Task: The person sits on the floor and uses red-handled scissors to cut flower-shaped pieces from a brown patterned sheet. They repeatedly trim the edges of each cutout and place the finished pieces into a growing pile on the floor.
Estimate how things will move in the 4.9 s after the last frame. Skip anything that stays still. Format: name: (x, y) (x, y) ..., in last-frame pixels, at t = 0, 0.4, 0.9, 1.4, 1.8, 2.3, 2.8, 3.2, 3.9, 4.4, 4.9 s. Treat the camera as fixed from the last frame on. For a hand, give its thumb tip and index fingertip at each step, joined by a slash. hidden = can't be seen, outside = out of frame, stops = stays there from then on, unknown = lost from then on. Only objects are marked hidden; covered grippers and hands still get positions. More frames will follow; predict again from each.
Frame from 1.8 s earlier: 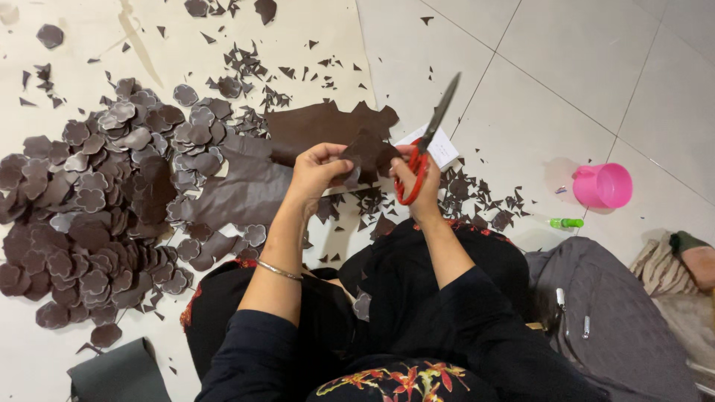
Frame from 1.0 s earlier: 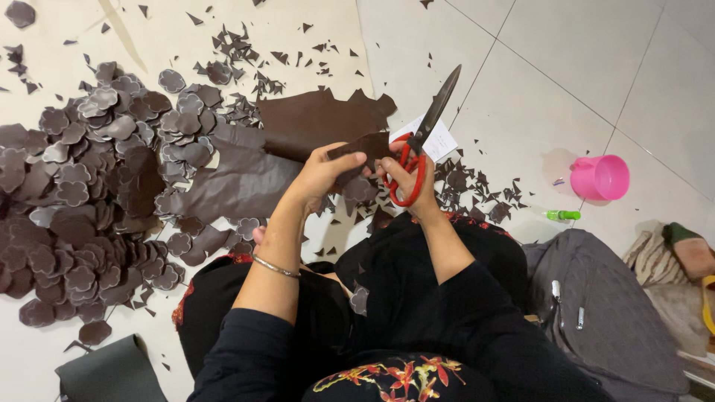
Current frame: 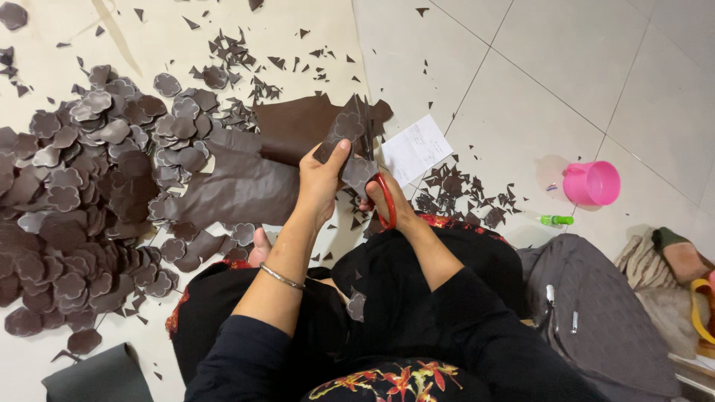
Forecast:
red-handled scissors: (373, 165) (373, 164) (374, 165) (374, 165) (375, 166) (381, 155) (374, 163) (373, 164) (374, 167) (386, 148) (408, 143)
brown sheet with traced flower outlines: (350, 140) (347, 141) (346, 142) (346, 142) (348, 143) (346, 140) (340, 153) (339, 155) (338, 156) (347, 170) (355, 143)
left hand: (344, 143)/(348, 147) (345, 142)/(347, 150) (343, 141)/(346, 149) (342, 140)/(344, 149) (345, 141)/(347, 150) (336, 142)/(339, 149) (335, 150)/(336, 158) (331, 151)/(327, 163) (328, 153)/(321, 163) (342, 176)/(346, 177) (361, 172)/(363, 157)
right hand: (370, 182)/(352, 163) (376, 180)/(355, 171) (380, 180)/(363, 186) (382, 181)/(366, 187) (382, 181)/(367, 187) (389, 166)/(366, 176) (391, 184)/(359, 182) (393, 188)/(364, 189) (394, 191)/(381, 198) (373, 173)/(375, 171) (382, 162)/(389, 179)

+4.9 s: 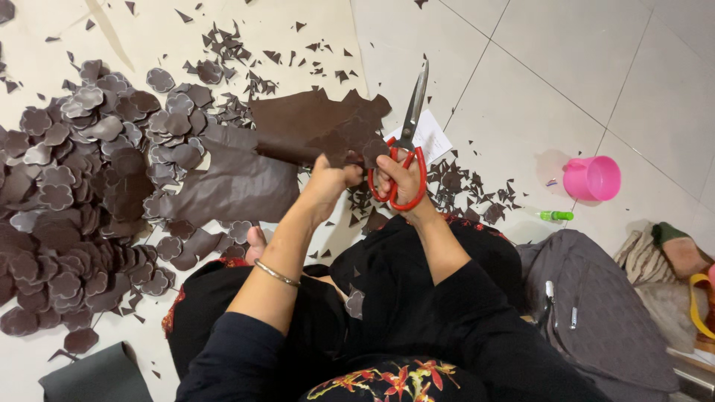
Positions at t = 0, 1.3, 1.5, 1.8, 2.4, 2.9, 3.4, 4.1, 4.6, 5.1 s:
red-handled scissors: (407, 138) (363, 171) (363, 172) (364, 174) (368, 172) (370, 172) (372, 172) (377, 170) (377, 172) (382, 173)
brown sheet with traced flower outlines: (353, 138) (293, 102) (293, 103) (296, 103) (297, 97) (298, 96) (298, 96) (301, 94) (303, 95) (307, 96)
left hand: (359, 168)/(361, 153) (323, 122)/(317, 111) (324, 121)/(321, 111) (327, 121)/(323, 110) (329, 123)/(324, 113) (330, 124)/(325, 113) (330, 125)/(326, 110) (332, 127)/(326, 120) (333, 129)/(319, 131) (334, 136)/(329, 125)
right hand: (380, 157)/(387, 175) (361, 193)/(360, 193) (366, 194)/(361, 196) (368, 195)/(365, 197) (374, 191)/(375, 197) (369, 188)/(373, 197) (374, 191)/(376, 196) (383, 189)/(385, 196) (376, 190)/(380, 197) (380, 194)/(391, 196)

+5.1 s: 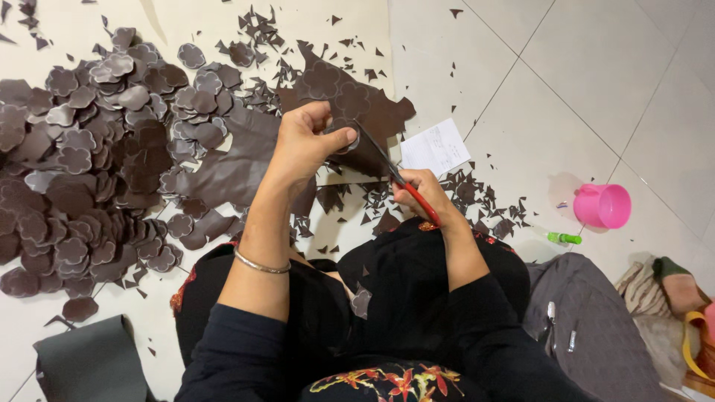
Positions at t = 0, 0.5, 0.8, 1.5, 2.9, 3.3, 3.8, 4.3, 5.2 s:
brown sheet with traced flower outlines: (334, 89) (341, 86) (347, 86) (361, 88) (360, 91) (356, 88) (357, 90) (374, 109) (375, 107)
left hand: (356, 132)/(353, 120) (353, 133)/(354, 112) (351, 131)/(356, 103) (349, 133)/(337, 85) (344, 134)/(337, 90) (346, 129)/(345, 105) (351, 130)/(346, 105) (364, 146)/(353, 107) (368, 148)/(355, 105)
right hand: (393, 196)/(402, 199) (395, 194)/(404, 200) (395, 194)/(405, 198) (393, 195)/(403, 199) (387, 196)/(404, 202) (389, 196)/(396, 200) (389, 191)/(396, 201) (398, 188)/(382, 204) (397, 187)/(383, 203)

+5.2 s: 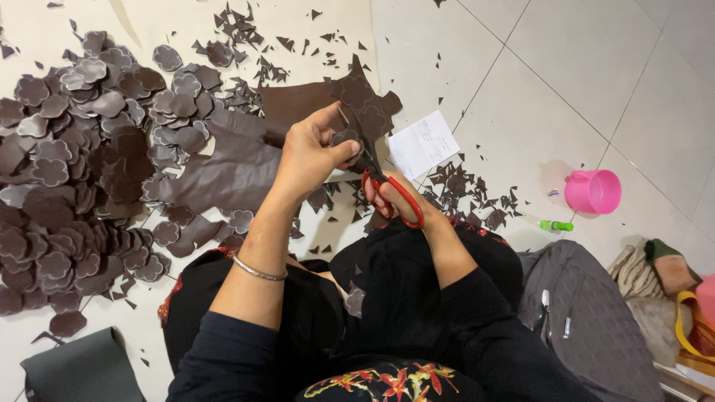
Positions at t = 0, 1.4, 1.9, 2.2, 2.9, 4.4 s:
red-handled scissors: (374, 169) (378, 166) (378, 164) (381, 165) (383, 170) (399, 146)
brown flower-shaped cutout: (345, 145) (347, 144) (349, 144) (347, 148) (345, 151) (367, 156)
left hand: (356, 145)/(340, 102) (356, 144)/(342, 101) (355, 138)/(352, 111) (352, 142)/(346, 108) (351, 146)/(348, 112) (360, 165)/(357, 160)
right hand: (387, 184)/(374, 199) (388, 182)/(383, 196) (391, 180)/(385, 194) (396, 185)/(391, 197) (397, 186)/(389, 196) (370, 159)/(373, 155)

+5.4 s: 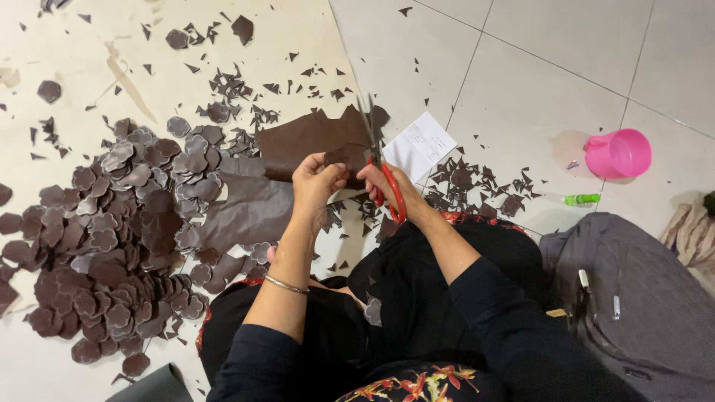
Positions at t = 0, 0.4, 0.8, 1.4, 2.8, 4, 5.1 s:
red-handled scissors: (377, 156) (361, 169) (363, 168) (369, 166) (370, 172) (393, 153) (429, 150)
brown flower-shaped cutout: (338, 161) (336, 155) (339, 155) (341, 154) (348, 157) (367, 167) (170, 198)
left hand: (341, 161)/(337, 155) (341, 155)/(334, 148) (344, 154)/(336, 148) (346, 153)/(338, 147) (351, 163)/(351, 157) (351, 157)/(358, 149) (171, 193)/(147, 176)
right hand: (361, 165)/(358, 178) (350, 178)/(347, 193) (354, 178)/(349, 192) (364, 171)/(367, 194) (378, 178)/(364, 202) (372, 171)/(381, 181) (411, 163)/(411, 171)

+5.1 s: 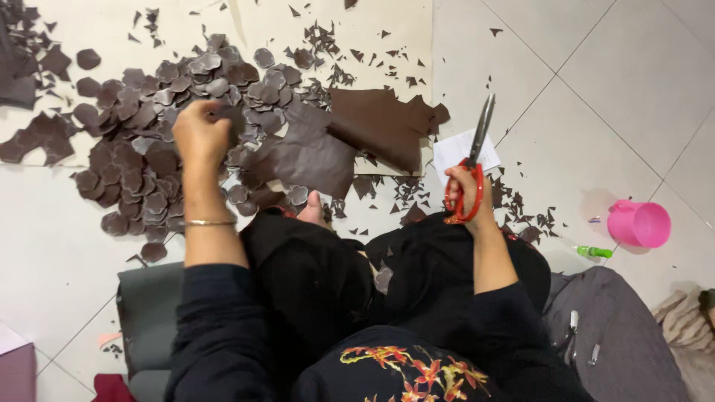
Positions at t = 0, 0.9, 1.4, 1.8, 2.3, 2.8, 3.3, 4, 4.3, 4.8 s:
red-handled scissors: (473, 160) (518, 233) (501, 233) (495, 230) (495, 233) (495, 236) (502, 238) (524, 250) (510, 263) (486, 234)
left hand: (233, 115)/(217, 91) (284, 164)/(299, 166) (304, 137)/(309, 150) (308, 139)/(322, 149) (294, 147)/(311, 155) (283, 162)/(304, 171) (272, 198)/(292, 207) (273, 183)/(262, 166) (281, 166)/(274, 136) (292, 150)/(290, 147)
right hand: (451, 166)/(448, 174) (509, 230)/(524, 224) (486, 236)/(520, 227) (479, 234)/(516, 226) (479, 234)/(513, 228) (479, 239)/(515, 230) (487, 235)/(519, 229) (505, 237)/(519, 234) (492, 256)/(490, 263) (467, 237)/(491, 233)

